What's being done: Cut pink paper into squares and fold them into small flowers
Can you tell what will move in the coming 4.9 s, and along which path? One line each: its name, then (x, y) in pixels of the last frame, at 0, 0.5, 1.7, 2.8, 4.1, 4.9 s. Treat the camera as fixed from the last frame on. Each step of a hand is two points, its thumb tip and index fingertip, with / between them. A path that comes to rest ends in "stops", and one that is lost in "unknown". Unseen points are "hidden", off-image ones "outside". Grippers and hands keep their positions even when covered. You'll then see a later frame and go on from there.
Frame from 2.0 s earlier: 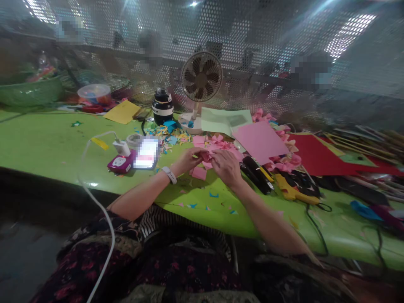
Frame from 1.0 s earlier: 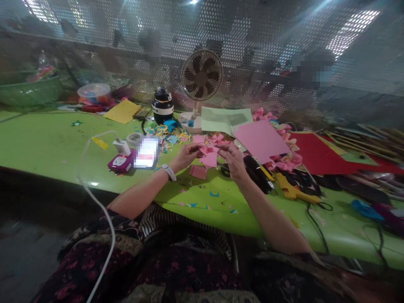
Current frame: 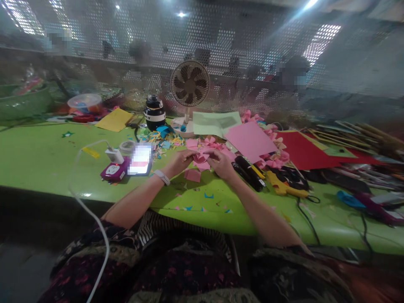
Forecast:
left hand: (195, 158)/(200, 156) (195, 159)/(201, 157) (199, 161)/(198, 163) (199, 175)/(201, 151) (203, 161)/(203, 153) (200, 157)/(201, 155)

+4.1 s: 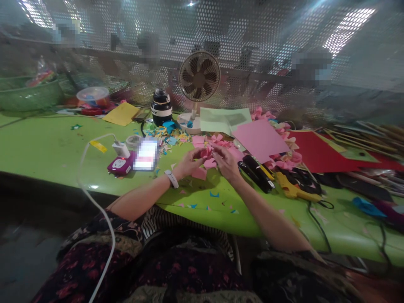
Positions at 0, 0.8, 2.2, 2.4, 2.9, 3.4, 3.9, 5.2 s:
folded pink paper flower: (207, 154) (206, 155) (205, 155) (197, 143) (192, 146) stops
left hand: (210, 159)/(210, 151) (207, 154)/(208, 153) (204, 157)/(204, 156) (194, 146)/(191, 149) (185, 149)/(188, 151) (184, 150)/(183, 150) (186, 148)/(184, 148) (195, 158)/(196, 158)
right hand: (212, 153)/(209, 148) (211, 157)/(205, 152) (209, 154)/(206, 152) (209, 154)/(207, 152) (200, 177)/(202, 171) (201, 178)/(201, 171) (211, 160)/(210, 161) (216, 157)/(215, 155)

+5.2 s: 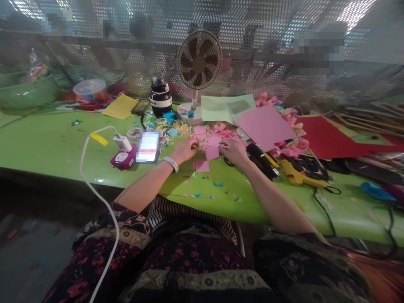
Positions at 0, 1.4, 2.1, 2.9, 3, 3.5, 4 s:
left hand: (197, 149)/(199, 149) (205, 155)/(206, 154) (203, 146)/(205, 138) (197, 141)/(196, 125) (195, 139)/(192, 123) (202, 152)/(205, 148) (202, 153)/(205, 152)
right hand: (219, 147)/(217, 145) (208, 158)/(204, 158) (207, 157)/(204, 155) (208, 156)/(204, 151) (211, 153)/(207, 149) (214, 150)/(213, 150) (212, 153)/(209, 152)

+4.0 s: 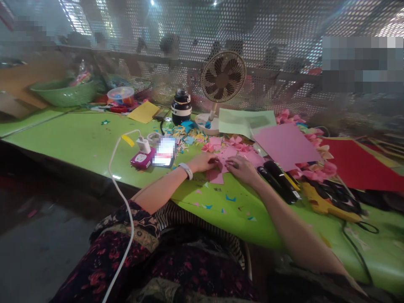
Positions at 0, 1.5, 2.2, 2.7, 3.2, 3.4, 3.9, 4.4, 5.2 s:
small pink paper square: (229, 152) (229, 152) (229, 152) (229, 152) (229, 152) (228, 155) (218, 152) (217, 147) (227, 152)
left hand: (216, 164)/(219, 163) (217, 171)/(223, 172) (219, 173)/(222, 171) (211, 153)/(213, 155) (211, 149)/(213, 151) (211, 150)/(214, 152) (218, 142)/(221, 154) (219, 151)/(218, 152) (226, 158)/(224, 155)
right hand: (226, 165)/(223, 163) (231, 158)/(230, 155) (230, 157)/(229, 157) (229, 157)/(226, 155) (237, 153)/(236, 152) (226, 158)/(228, 154) (222, 153)/(221, 151) (225, 156)/(220, 155) (226, 151)/(230, 156)

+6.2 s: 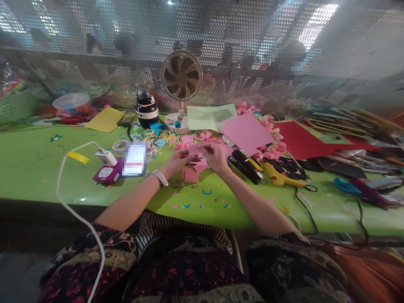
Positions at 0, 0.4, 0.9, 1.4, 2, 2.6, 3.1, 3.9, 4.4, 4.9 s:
small pink paper square: (195, 151) (194, 151) (194, 149) (195, 148) (193, 151) (190, 149) (186, 147) (178, 139) stops
black-handled scissors: hidden hidden hidden hidden hidden (215, 161) (217, 160) (199, 154) stops
left hand: (198, 157)/(196, 156) (198, 157)/(197, 156) (197, 157)/(194, 154) (197, 155)/(193, 151) (197, 156)/(194, 155) (194, 155)/(190, 149) (194, 153)/(190, 150) (186, 141)/(184, 143) (188, 144)/(185, 144) (189, 144)/(185, 146)
right hand: (198, 146)/(201, 150) (198, 145)/(202, 150) (194, 148)/(203, 157) (191, 152)/(202, 158) (196, 159)/(205, 163) (219, 168)/(218, 161) (224, 165)/(227, 163) (193, 160)/(203, 158) stops

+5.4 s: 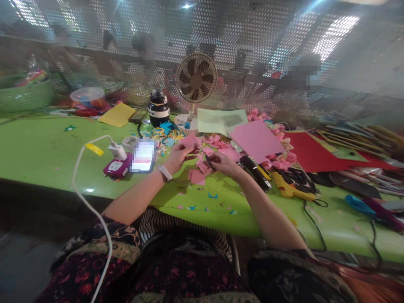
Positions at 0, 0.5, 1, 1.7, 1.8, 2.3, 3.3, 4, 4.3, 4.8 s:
small pink paper square: (190, 141) (189, 142) (189, 141) (189, 141) (189, 142) (190, 143) (190, 145) (190, 151) (189, 153) (188, 157)
black-handled scissors: (206, 157) (205, 156) (205, 156) (205, 155) (205, 155) (205, 156) (206, 156) (206, 160) (204, 159) (230, 156)
right hand: (201, 162)/(208, 163) (201, 162)/(207, 162) (201, 162)/(207, 162) (202, 161)/(209, 163) (201, 162)/(209, 163) (200, 162)/(209, 164) (201, 161)/(209, 165) (199, 164)/(208, 168) (199, 164)/(208, 168) (226, 156)/(232, 160)

